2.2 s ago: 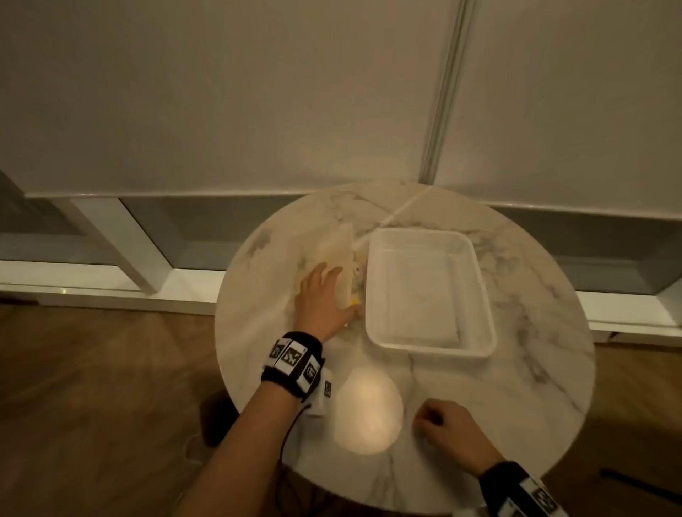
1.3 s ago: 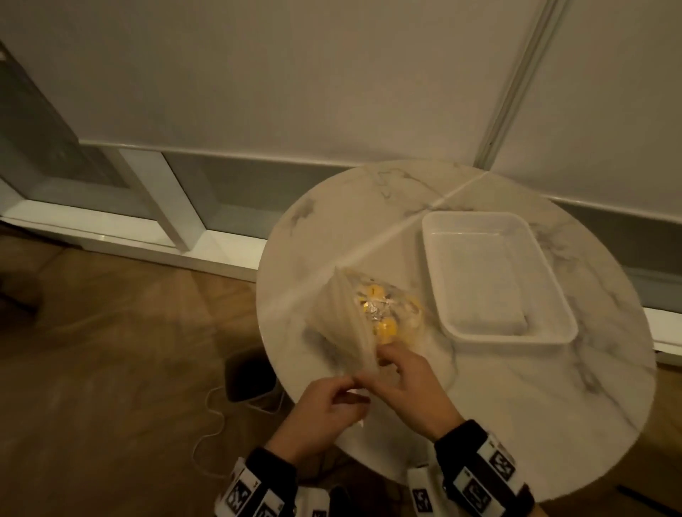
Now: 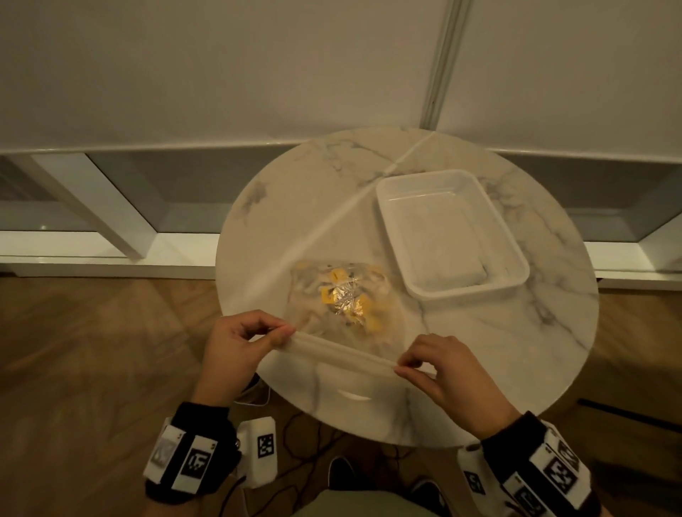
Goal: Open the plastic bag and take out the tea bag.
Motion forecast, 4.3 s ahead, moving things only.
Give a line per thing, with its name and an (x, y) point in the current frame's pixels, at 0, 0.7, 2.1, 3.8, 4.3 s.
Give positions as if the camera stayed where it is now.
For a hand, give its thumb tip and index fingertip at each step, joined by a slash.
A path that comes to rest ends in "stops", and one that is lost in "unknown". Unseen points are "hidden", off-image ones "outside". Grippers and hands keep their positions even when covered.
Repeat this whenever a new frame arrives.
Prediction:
clear plastic bag: (343, 314) (356, 326) (318, 298) (317, 300) (318, 286)
white plastic tray: (450, 233) (450, 233) (468, 277) (461, 279) (461, 279)
left hand: (288, 331)/(292, 330) (368, 397)/(353, 385) (352, 316)/(355, 324) (293, 297)/(277, 266) (295, 288)/(278, 254)
right hand: (396, 369)/(399, 375) (439, 383)/(435, 379) (442, 351)/(430, 341) (342, 290)/(339, 290) (361, 255)/(363, 275)

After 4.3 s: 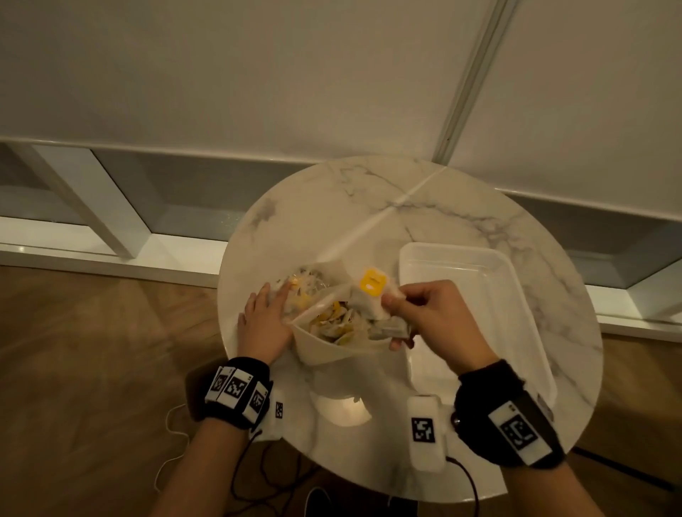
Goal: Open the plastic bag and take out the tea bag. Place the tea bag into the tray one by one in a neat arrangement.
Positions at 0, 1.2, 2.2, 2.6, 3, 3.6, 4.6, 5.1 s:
clear plastic bag: (325, 314) (294, 309) stops
white plastic tray: (474, 320) (474, 320) (474, 320) (468, 322) (470, 348) stops
bunch of tea bags: (378, 304) (494, 315) (435, 317) (407, 314) (400, 344) (401, 354) (400, 352) (391, 346)
tea bag with yellow tag: hidden hidden (490, 306) (515, 322) (532, 331) (450, 306) (424, 278) (425, 276)
left hand: (301, 315)/(286, 278) (425, 294)/(426, 287) (442, 306)/(444, 308) (417, 318)/(408, 309) (407, 357)/(409, 338) (408, 367)/(411, 337) (411, 360)/(408, 333) (409, 349)/(402, 327)
right hand: (383, 295)/(382, 316) (506, 311)/(487, 326) (486, 305)/(479, 292) (513, 320)/(509, 319) (521, 330)/(515, 325) (457, 299)/(454, 299) (427, 272)/(428, 272) (424, 272)/(430, 268)

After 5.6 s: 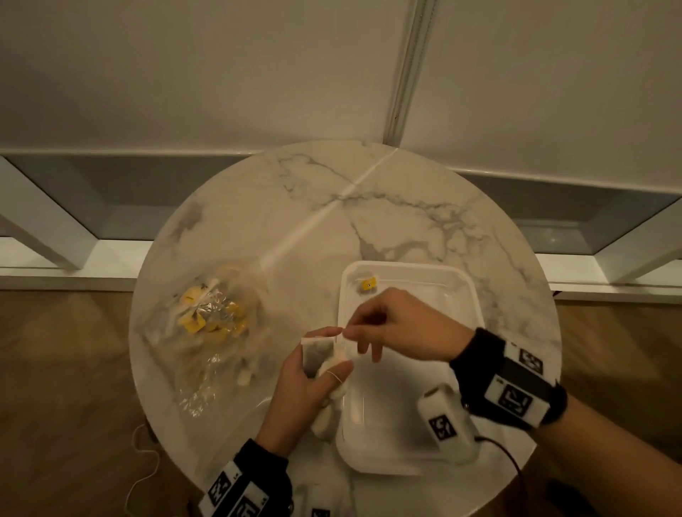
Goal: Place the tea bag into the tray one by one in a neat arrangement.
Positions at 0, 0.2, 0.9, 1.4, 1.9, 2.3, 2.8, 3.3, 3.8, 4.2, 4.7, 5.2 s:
bunch of tea bags: (325, 368) (347, 375) (361, 369) (346, 368) (342, 350) (368, 353) (358, 329) (378, 352) (356, 342) (338, 351) (340, 352) (336, 362)
tea bag with yellow tag: hidden hidden (397, 336) (435, 308) (436, 317) (404, 350) (405, 334) (397, 334) (383, 321) (372, 300) (365, 290) (363, 292)
left hand: (349, 363)/(339, 333) (376, 369)/(366, 333) (382, 355)/(378, 349) (366, 361)/(363, 339) (364, 330)/(360, 321) (394, 336)/(388, 341) (379, 323)/(382, 318) (411, 358)/(404, 328) (381, 345)/(382, 327) (364, 347)/(362, 339) (365, 349)/(361, 344) (340, 320)/(355, 331)
right hand: (344, 332)/(348, 340) (336, 346)/(341, 343) (397, 323)/(385, 322) (444, 299)/(437, 291) (436, 339)/(436, 307) (405, 362)/(402, 349) (421, 331)/(420, 332) (403, 324)/(404, 329) (389, 315)/(394, 313) (374, 295)/(378, 293) (369, 282)/(371, 280) (365, 285)/(371, 290)

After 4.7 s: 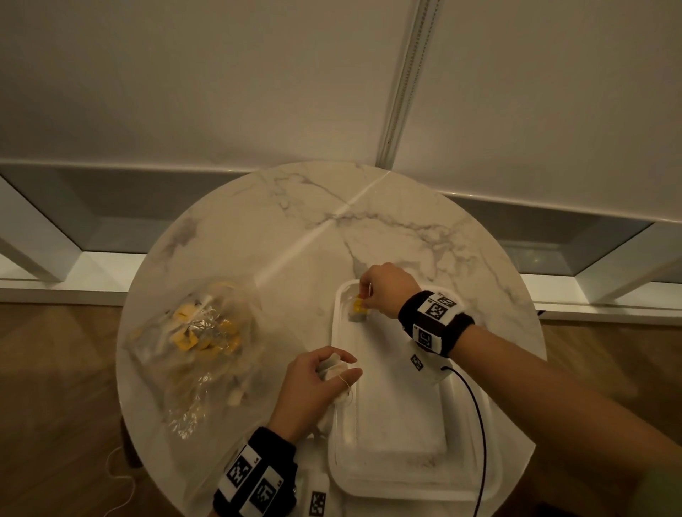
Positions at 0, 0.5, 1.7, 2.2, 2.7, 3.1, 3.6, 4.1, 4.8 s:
bunch of tea bags: (334, 372) (330, 381) (349, 392) (348, 390) (350, 389) (349, 389) (347, 388) (348, 388) (349, 405)
tea bag with yellow tag: hidden hidden (363, 344) (400, 318) (392, 318) (366, 319) (356, 319) stops
left hand: (359, 369)/(355, 364) (335, 339)/(349, 350) (333, 339)/(374, 365) (349, 350)/(372, 368) (355, 362)/(368, 376) (353, 363)/(365, 376) (353, 365)/(365, 375) (347, 354)/(365, 374) (344, 356)/(373, 378)
right hand: (362, 301)/(364, 299) (360, 305)/(365, 310) (368, 336)/(374, 341) (404, 315)/(414, 317) (390, 312)/(394, 310) (370, 315)/(373, 314) (362, 312)/(359, 312) (363, 303)/(361, 299) (365, 389)/(366, 384)

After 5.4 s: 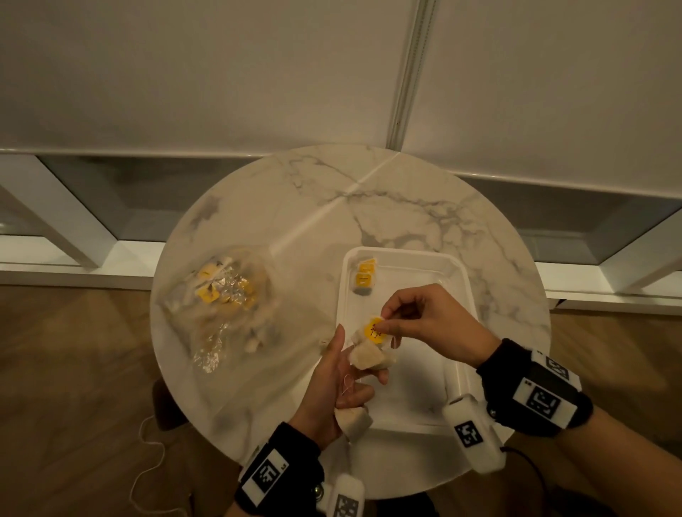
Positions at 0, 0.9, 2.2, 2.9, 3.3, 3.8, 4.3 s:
bunch of tea bags: (353, 405) (360, 356) (353, 338) (346, 288) (334, 279) hidden hidden
tea bag with yellow tag: (371, 341) (393, 334) (380, 314) (370, 305) (369, 296) (366, 288) (363, 283)
left hand: (340, 326)/(383, 347) (395, 341)/(390, 334) (382, 328)/(378, 342) (373, 293)/(368, 292) (359, 283)/(349, 265) (351, 294)/(341, 274) (353, 293)/(343, 278)
right hand: (378, 327)/(382, 324) (390, 318)/(394, 320) (391, 308)/(388, 314) (383, 316)/(382, 311) (380, 307)/(379, 307) (370, 300)/(379, 297) (365, 284)/(380, 292)

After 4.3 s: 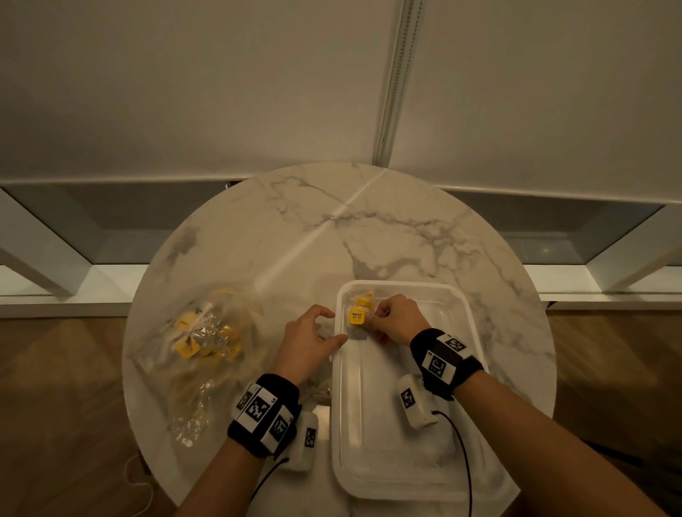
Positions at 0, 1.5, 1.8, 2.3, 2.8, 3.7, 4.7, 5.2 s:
bunch of tea bags: hidden (348, 342) hidden hidden hidden (327, 335) hidden hidden
tea bag with yellow tag: hidden (376, 352) (372, 351) (362, 344) (361, 336) (355, 333) hidden hidden
tea bag with yellow tag: hidden hidden hidden hidden hidden hidden (368, 356) (384, 380)
left hand: (347, 334)/(335, 317) (370, 352)/(373, 331) (372, 336)/(370, 339) (370, 332)/(361, 330) (364, 322)/(358, 319) (313, 290)/(336, 300) (357, 317)/(379, 329) (376, 368)/(378, 362)
right hand: (359, 320)/(376, 327) (381, 351)/(367, 355) (394, 327)/(367, 340) (359, 353)/(376, 364) (352, 350)/(374, 360) (358, 330)/(374, 361) (380, 358)/(380, 356) (377, 375)/(364, 379)

